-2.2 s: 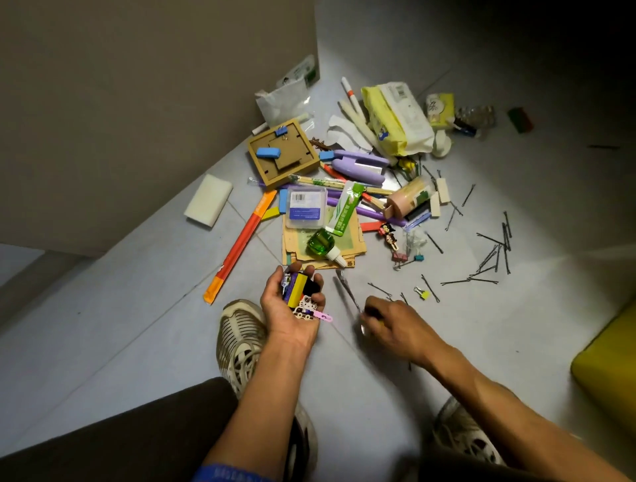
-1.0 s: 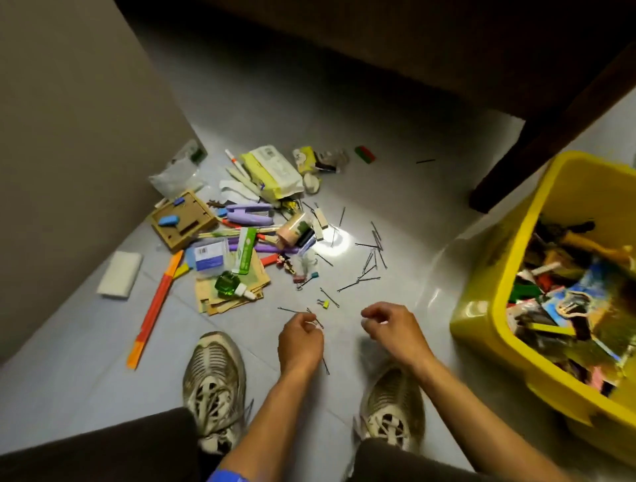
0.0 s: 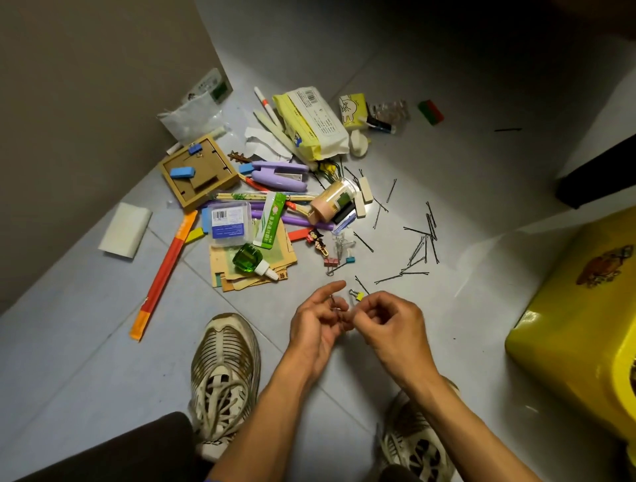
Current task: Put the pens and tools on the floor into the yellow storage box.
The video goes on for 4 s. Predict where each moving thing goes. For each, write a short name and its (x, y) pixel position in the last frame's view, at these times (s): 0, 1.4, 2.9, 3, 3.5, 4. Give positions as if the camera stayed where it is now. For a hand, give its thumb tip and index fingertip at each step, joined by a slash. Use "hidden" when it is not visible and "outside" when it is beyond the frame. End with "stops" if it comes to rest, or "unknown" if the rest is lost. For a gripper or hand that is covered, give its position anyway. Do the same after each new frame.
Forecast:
yellow binder clip: hidden (308, 314) (338, 310) (336, 310) (350, 304) (367, 297)
yellow binder clip: (360, 296) (360, 296) (333, 301) (331, 297) (348, 290) (363, 283)
left hand: (336, 312)/(345, 285) (296, 291)/(319, 294) (318, 281)/(343, 284) (317, 281)/(340, 284) (335, 274)/(359, 279) (351, 266)/(374, 271)
right hand: (352, 313)/(353, 315) (355, 311)/(357, 310) (364, 299)/(371, 304) (371, 296)/(375, 301) (391, 284)/(393, 286) (393, 279)/(395, 280)

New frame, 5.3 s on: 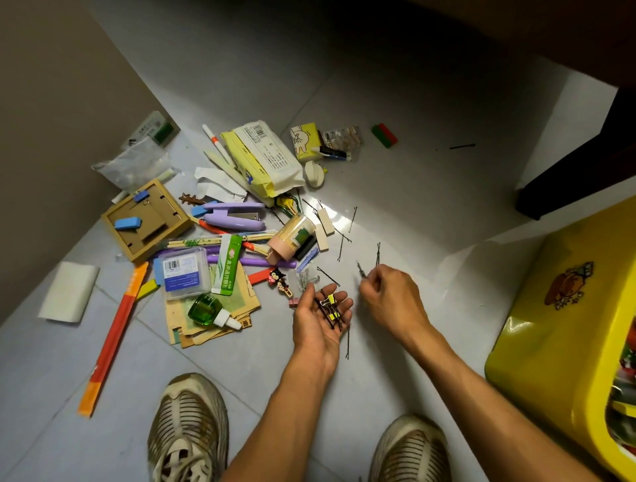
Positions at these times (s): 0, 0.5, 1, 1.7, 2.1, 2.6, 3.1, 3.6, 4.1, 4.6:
yellow binder clip: (333, 317) (310, 319) (327, 315) (321, 313) (322, 317) hidden hidden hidden hidden hidden
yellow binder clip: (330, 300) (303, 305) (319, 299) (314, 297) (313, 301) (303, 274) (297, 283) (296, 286) (306, 285) (292, 275)
bunch of black bobby pins: (329, 311) (308, 319) (324, 313) (318, 312) (319, 317) (307, 292) (304, 300) (302, 303) (312, 302) (299, 294)
left hand: (315, 283)/(341, 286) (289, 292)/(314, 292) (306, 288)/(330, 287) (302, 284)/(326, 285) (297, 293)/(325, 290) (290, 260)/(316, 264) (282, 271)/(308, 272) (283, 276)/(308, 276) (290, 273)/(315, 274) (280, 258)/(304, 261)
right hand: (360, 283)/(363, 292) (336, 279)/(339, 281) (401, 294)/(404, 294) (375, 264)/(376, 270) (351, 329)/(358, 337) (343, 325)/(352, 334) (345, 329)/(351, 340) (347, 330)/(350, 336) (320, 286)/(320, 292) (347, 230)/(347, 240)

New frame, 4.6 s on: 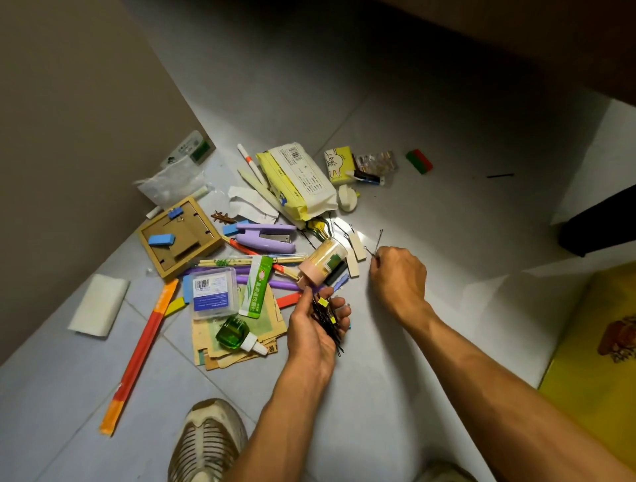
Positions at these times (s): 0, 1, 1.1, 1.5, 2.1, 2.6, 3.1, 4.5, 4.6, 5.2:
yellow binder clip: (323, 302) (317, 284) (320, 285) (320, 289) (322, 285) (322, 277) (321, 284) (321, 272) (329, 276) (329, 284)
bunch of black bobby pins: (327, 321) (324, 302) (327, 303) (327, 307) (328, 304) (328, 296) (328, 302) (326, 291) (333, 294) (334, 305)
left hand: (313, 285)/(337, 290) (306, 276)/(331, 273) (309, 275)/(334, 273) (310, 277)/(335, 277) (314, 271)/(337, 273) (311, 265)/(334, 265) (312, 271)/(335, 271) (317, 266)/(335, 261) (325, 270)/(342, 265) (327, 277)/(344, 273)
right hand: (380, 258)/(378, 268) (347, 240)/(353, 241) (343, 249)/(350, 247) (350, 265)/(357, 269) (359, 266)/(361, 282) (384, 234)/(383, 245) (371, 281)/(374, 289) (381, 259)/(382, 263) (386, 263)/(386, 269) (375, 254)/(378, 259)

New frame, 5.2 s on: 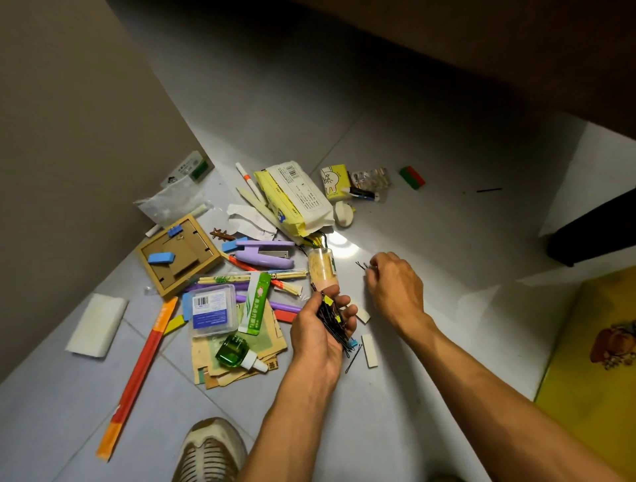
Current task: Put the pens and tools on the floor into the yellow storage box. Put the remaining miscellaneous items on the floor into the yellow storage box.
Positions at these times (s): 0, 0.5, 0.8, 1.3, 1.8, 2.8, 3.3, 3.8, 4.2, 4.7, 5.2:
plain wooden block: (362, 314) (362, 314) (362, 314) (362, 314) (362, 314) (362, 314) hidden hidden hidden (289, 355) (264, 365)
plain wooden block: (370, 351) (370, 351) (370, 351) hidden hidden hidden (316, 363) (313, 363) (307, 361) (296, 365) (271, 373)
yellow binder clip: (328, 300) (348, 303) outside hidden hidden hidden hidden hidden hidden hidden hidden
bunch of black bobby pins: (334, 321) (354, 327) outside hidden hidden hidden hidden hidden hidden hidden hidden
teal binder clip: (353, 344) (353, 344) (353, 344) (353, 344) (353, 344) (365, 348) hidden hidden hidden hidden hidden
small clear plastic piece: hidden hidden hidden hidden (346, 336) (346, 336) (344, 348) (343, 359) (310, 346) (299, 347) (266, 350)
left hand: (326, 293)/(343, 289) (345, 294)/(364, 291) outside (469, 394)/(479, 385) (347, 359)/(344, 333) (331, 373)/(337, 353) (294, 337)/(323, 335) (297, 331)/(322, 332) (291, 334)/(311, 332) (279, 339)/(296, 333) (254, 345)/(267, 339)
right hand: (372, 268)/(375, 273) (397, 303)/(394, 314) outside (554, 451)/(537, 428) (369, 362)/(368, 344) (358, 358)/(361, 365) (337, 327)/(345, 293) (336, 338)/(339, 333) (357, 322)/(360, 311) (310, 331)/(320, 307) (302, 327)/(301, 301)

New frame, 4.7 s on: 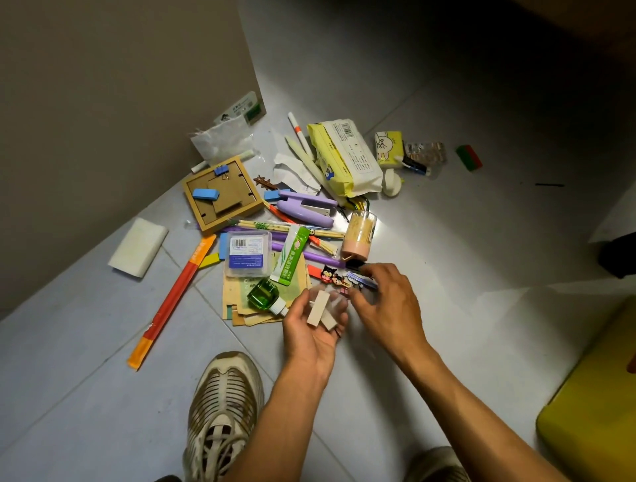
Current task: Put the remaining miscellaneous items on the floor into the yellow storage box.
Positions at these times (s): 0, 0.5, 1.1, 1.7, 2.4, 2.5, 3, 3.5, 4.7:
green bottle with white cap: (266, 296) (266, 296) (266, 296) (266, 296) (266, 296) (266, 296) (266, 296) (256, 299) outside
thin wooden boards: (264, 290) (264, 290) (264, 290) (264, 290) (264, 290) (264, 290) (264, 290) (283, 294) outside
plain wooden block: (318, 308) (293, 312) (271, 321) (331, 311) outside hidden hidden hidden hidden
plain wooden block: (326, 318) (300, 320) (279, 328) (339, 325) hidden hidden hidden hidden hidden
cartoon figure hair clip: (335, 277) (335, 277) (305, 292) (396, 290) hidden hidden hidden hidden hidden
small clear plastic piece: (331, 301) (298, 298) (277, 307) hidden hidden hidden hidden hidden hidden
left hand: (313, 290)/(330, 288) (287, 292)/(301, 288) (269, 299)/(283, 294) (337, 291)/(347, 287) outside outside (289, 308)/(279, 295) (278, 305)/(247, 287) outside/(618, 409)
right hand: (344, 289)/(356, 268) (333, 285)/(335, 261) (294, 291)/(314, 269) (403, 268)/(391, 273) outside outside (356, 311)/(354, 303) (296, 266)/(300, 270) unknown

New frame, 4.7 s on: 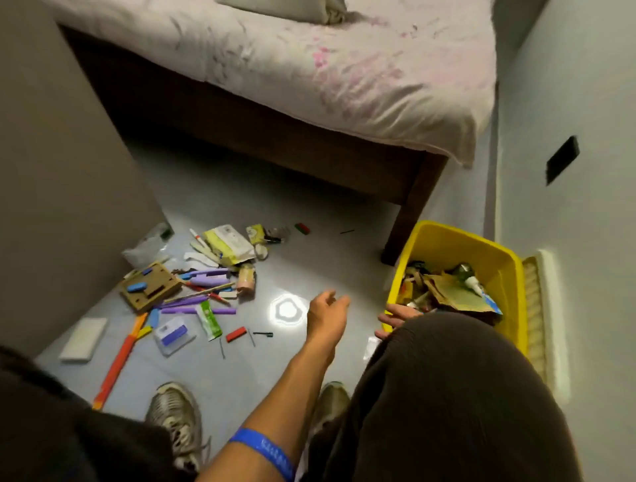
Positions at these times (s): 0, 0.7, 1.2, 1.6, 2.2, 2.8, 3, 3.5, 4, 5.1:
long orange-red stick packet: (119, 362) (119, 362) (119, 362) (119, 362) (167, 320) (143, 363) (141, 356) (147, 348) (171, 346) (391, 271)
clear plastic case with blue label: (174, 335) (174, 335) (186, 337) (187, 328) (181, 314) (152, 355) (153, 349) (162, 336) (188, 330) (417, 253)
green and white sachet: (209, 320) (209, 320) (203, 314) (200, 313) (195, 302) (164, 343) (162, 336) (165, 329) (190, 328) (407, 255)
toothpick jar with pink lid: (245, 279) (245, 279) (245, 279) (245, 279) (245, 279) (245, 279) (245, 279) (245, 279) (248, 276) (447, 273)
purple pen: (199, 311) (199, 311) (199, 311) (199, 311) (187, 314) (175, 316) (172, 309) (187, 288) (234, 258) (470, 282)
slim purple pen: (189, 301) (189, 301) (189, 301) (189, 301) (189, 301) (172, 311) (185, 310) (215, 296) (244, 283) (476, 229)
wrapped chopsticks: (202, 292) (202, 292) (202, 292) (202, 292) (202, 292) (207, 298) (216, 308) (229, 301) hidden (464, 270)
red pencil: (209, 293) (209, 293) (209, 293) (209, 293) (209, 293) (209, 293) (209, 293) (220, 287) (232, 281) hidden
left hand: (340, 297)/(329, 289) (195, 329)/(186, 322) (191, 328)/(166, 332) (156, 326)/(152, 325) (178, 296)/(181, 301) (159, 338)/(147, 338) (155, 329)/(144, 330) (160, 322)/(150, 323) (187, 323)/(179, 320) (408, 250)/(411, 244)

